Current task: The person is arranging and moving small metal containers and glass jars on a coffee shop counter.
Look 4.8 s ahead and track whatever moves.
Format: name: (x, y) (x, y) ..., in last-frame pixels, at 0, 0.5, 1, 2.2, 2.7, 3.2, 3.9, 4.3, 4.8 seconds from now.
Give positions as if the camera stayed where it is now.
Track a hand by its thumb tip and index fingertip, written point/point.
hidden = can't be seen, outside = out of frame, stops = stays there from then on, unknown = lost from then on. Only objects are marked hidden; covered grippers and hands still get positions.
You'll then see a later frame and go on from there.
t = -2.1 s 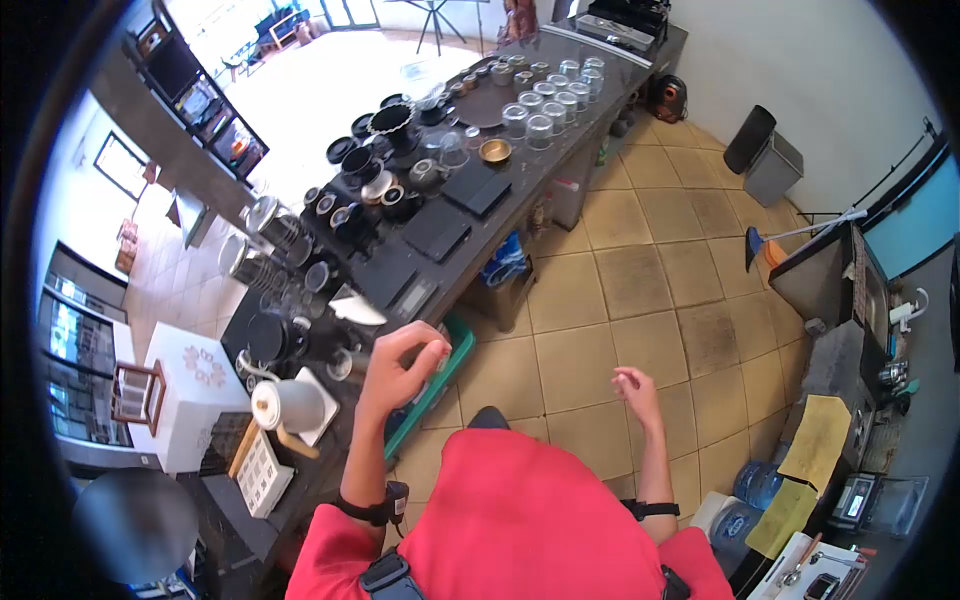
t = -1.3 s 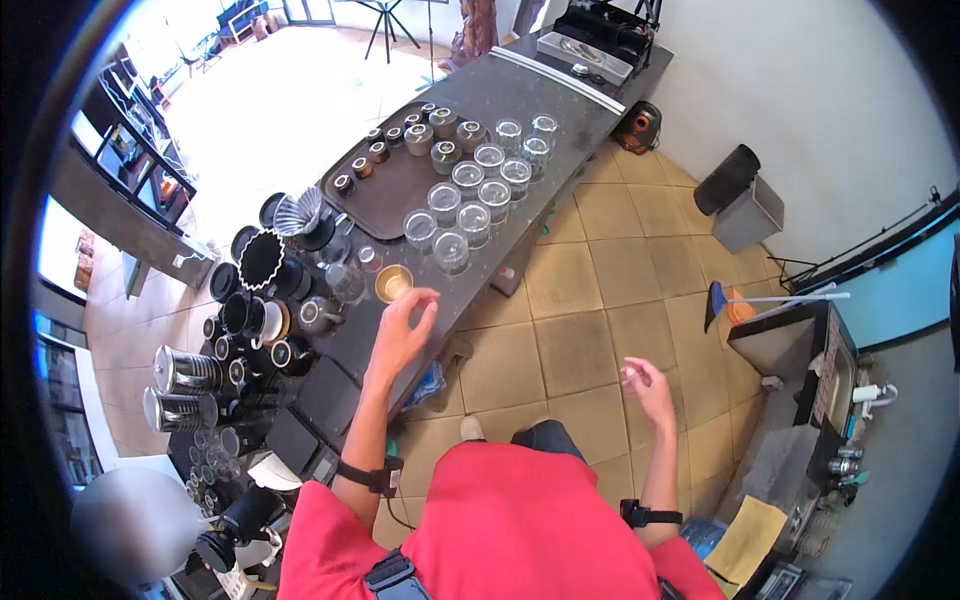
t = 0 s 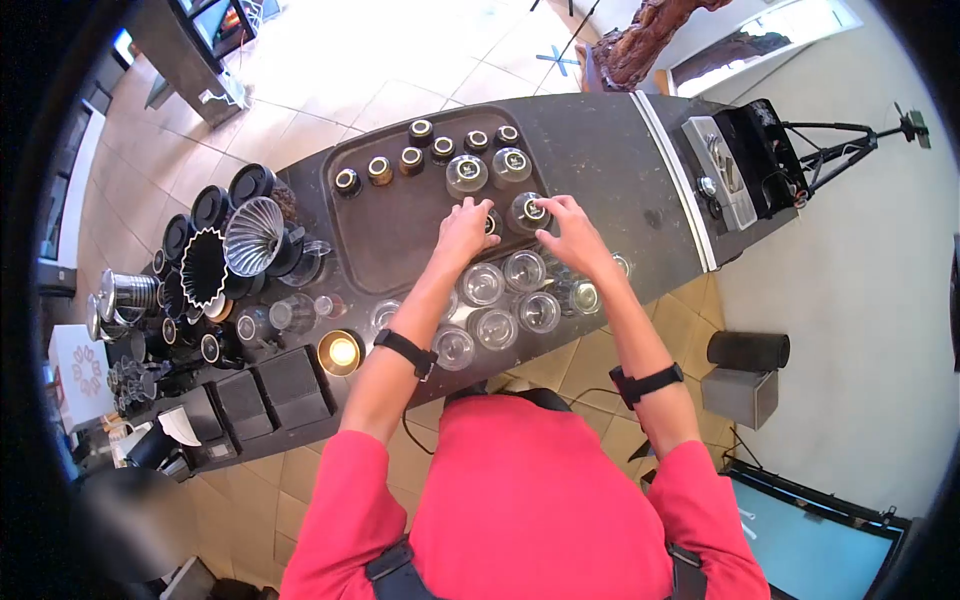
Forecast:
green-grey ceramic cup: (486, 225) (489, 228) (479, 214) (423, 540) outside outside outside (159, 591) hidden
beige-grey ceramic cup: (526, 213) (520, 217) (524, 204) (552, 406) (376, 594) outside (181, 582) (142, 556) (110, 520)
left hand: (495, 239)/(489, 202) (493, 249)/(491, 204) (487, 239)/(484, 195) (435, 568)/(372, 527) outside outside outside unknown
right hand: (540, 229)/(537, 198) (530, 231)/(512, 193) (525, 223)/(516, 184) (585, 424)/(534, 359) outside/(342, 570) outside (186, 591)/(167, 567) (146, 566)/(130, 538) unknown

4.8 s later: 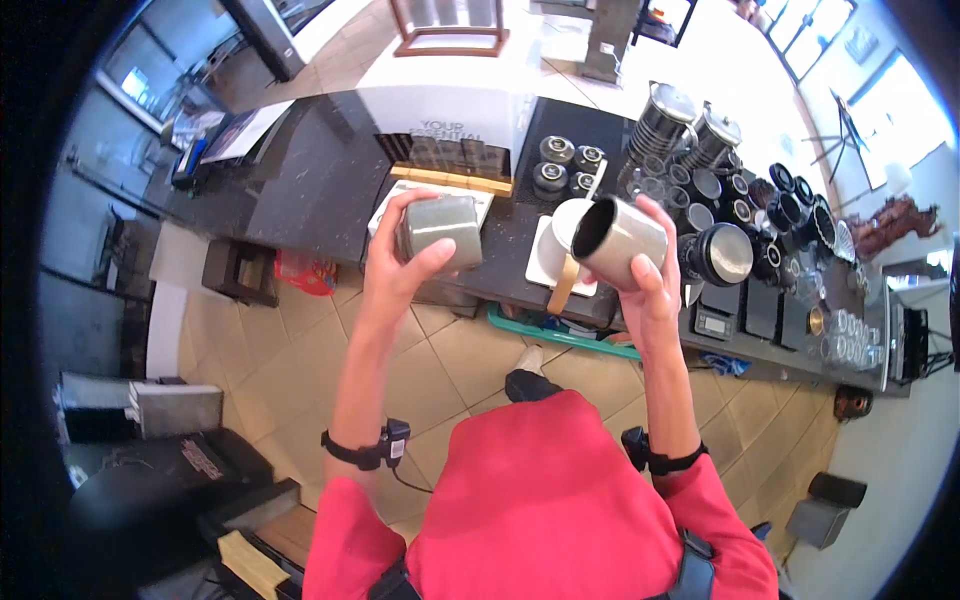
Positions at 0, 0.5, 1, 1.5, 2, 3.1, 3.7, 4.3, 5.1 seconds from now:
green-grey ceramic cup: (442, 232) (553, 119) (587, 95) (578, 104) (571, 111) (566, 129) stops
beige-grey ceramic cup: (618, 243) (648, 142) (646, 72) (623, 82) (600, 116) (592, 144) stops
left hand: (450, 240)/(437, 193) (568, 123)/(557, 97) (598, 104)/(585, 76) (591, 119)/(574, 87) (577, 124)/(566, 94) (572, 142)/(565, 114) (575, 140)/(559, 113) stops
right hand: (640, 254)/(642, 196) (652, 127)/(677, 125) (631, 57)/(678, 72) (606, 80)/(637, 61) (590, 120)/(604, 95) (577, 146)/(592, 123) (578, 147)/(601, 129) stops

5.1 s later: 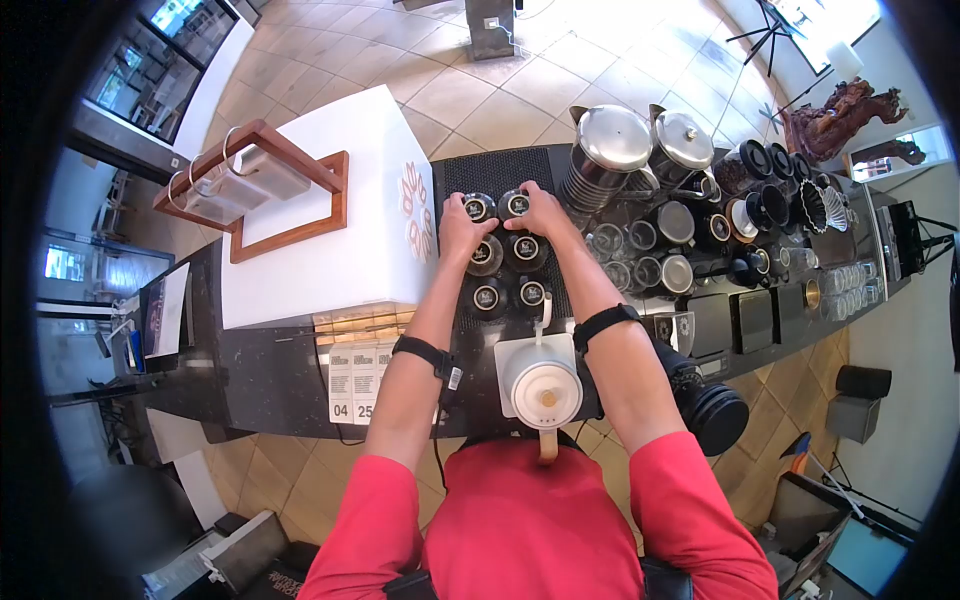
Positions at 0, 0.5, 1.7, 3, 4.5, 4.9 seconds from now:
green-grey ceramic cup: (477, 208) (477, 209) (478, 209) (450, 227) hidden hidden
left hand: (496, 218)/(462, 193) (496, 219)/(463, 192) (496, 220)/(459, 192) (498, 229)/(502, 206) (750, 438)/(748, 435) (806, 380)/(803, 379)
right hand: (505, 224)/(522, 188) (505, 224)/(522, 185) (504, 225)/(521, 184) (544, 197)/(535, 162) (696, 512)/(693, 508) (753, 496)/(750, 492)

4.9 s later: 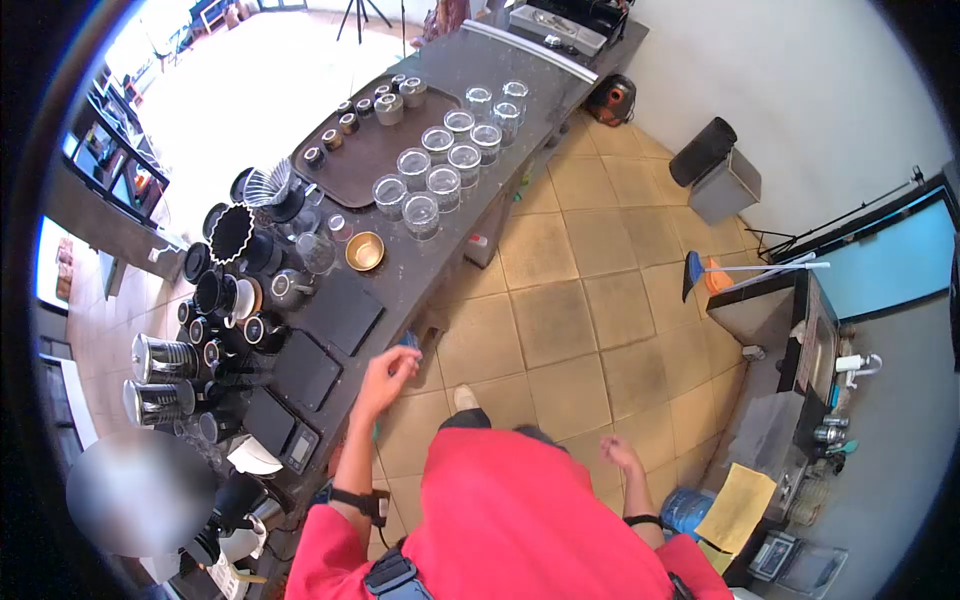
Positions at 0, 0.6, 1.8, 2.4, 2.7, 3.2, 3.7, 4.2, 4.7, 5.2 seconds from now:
grey ceramic cup: (389, 109) (389, 109) (389, 109) (391, 107) (392, 109) (382, 72) (472, 181) (613, 423) (640, 577) outside
grey ceramic cup: (413, 93) (413, 93) (413, 93) (410, 91) (416, 43) (501, 34) (515, 76) (523, 188) (550, 481) outside
left hand: (410, 357)/(416, 354) (435, 200)/(437, 197) (400, 108)/(385, 93) (401, 110)/(387, 95) (403, 112)/(388, 97) (389, 65)/(369, 61) (490, 157)/(435, 174) (637, 413)/(593, 452) (656, 579)/(627, 599) outside
right hand: (601, 439)/(596, 436) (621, 232)/(616, 230) (421, 85)/(401, 76) (417, 95)/(398, 83) (419, 47)/(409, 32) (501, 37)/(491, 23) (525, 79)/(497, 65) (542, 192)/(489, 182) (569, 484)/(513, 496) outside

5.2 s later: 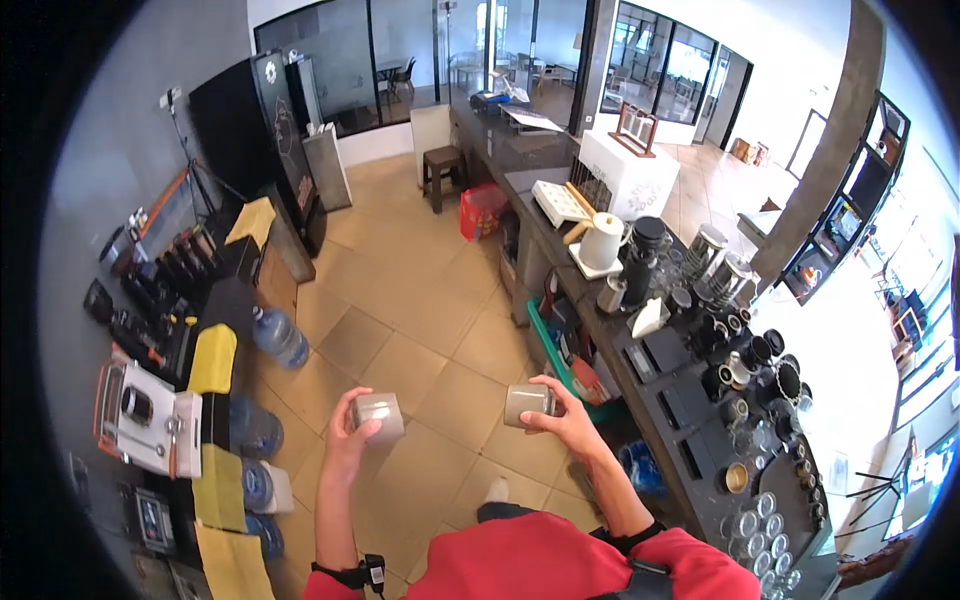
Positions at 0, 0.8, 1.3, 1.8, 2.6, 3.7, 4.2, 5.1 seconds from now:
grey ceramic cup: (377, 417) (434, 199) (527, 158) (612, 158) (657, 197) (670, 213) (669, 218) (667, 228)
grey ceramic cup: (530, 406) (519, 191) (580, 163) (639, 157) (681, 186) (681, 228) (678, 234) (677, 238)
left hand: (377, 421)/(367, 388) (436, 196)/(438, 185) (527, 158)/(535, 147) (613, 162)/(619, 150) (658, 205)/(665, 193) (672, 222)/(677, 204) (670, 226)/(677, 210) (666, 236)/(674, 220)
right hand: (524, 411)/(532, 377) (508, 193)/(527, 180) (572, 159)/(599, 164) (633, 149)/(657, 161) (672, 182)/(696, 184) (673, 225)/(692, 225) (671, 233)/(687, 232) (667, 235)/(688, 239)

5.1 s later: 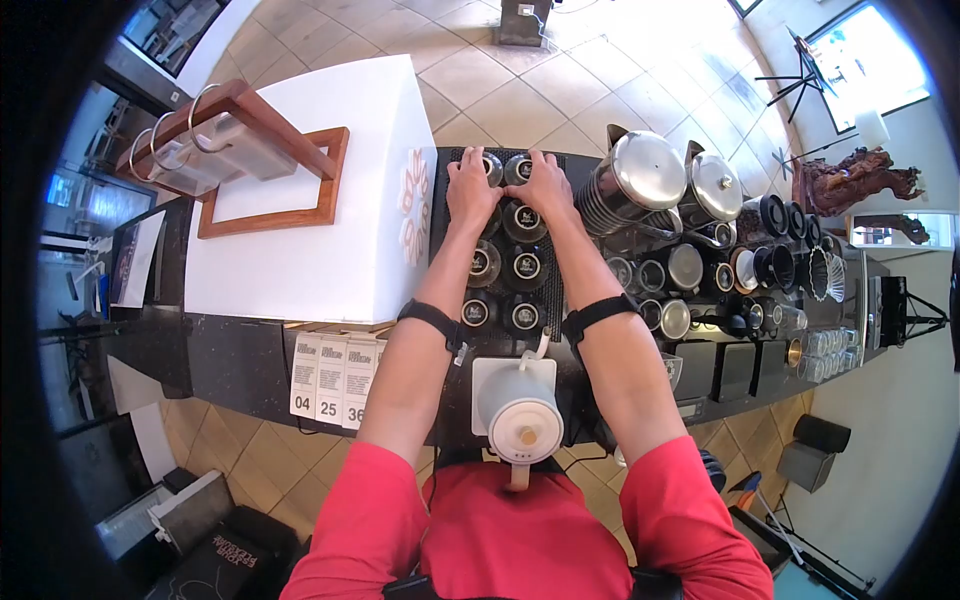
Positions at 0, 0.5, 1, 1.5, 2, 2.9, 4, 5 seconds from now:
grey ceramic cup: (486, 171) (485, 169) (485, 169) (485, 169) (485, 167) (484, 168) (483, 169) (473, 499)
grey ceramic cup: (521, 171) (521, 170) (522, 172) (523, 171) (522, 173) (523, 173) (527, 174) (545, 505)
left hand: (501, 188)/(478, 143) (502, 185)/(461, 148) (500, 179)/(462, 150) (499, 178)/(463, 145) (502, 178)/(466, 147) (501, 179)/(466, 147) (501, 178)/(464, 147) (423, 405)/(439, 394)
right hand: (504, 189)/(534, 147) (505, 190)/(532, 149) (503, 191)/(539, 154) (499, 187)/(538, 152) (501, 189)/(537, 154) (502, 193)/(537, 155) (525, 175)/(553, 160) (630, 569)/(607, 541)

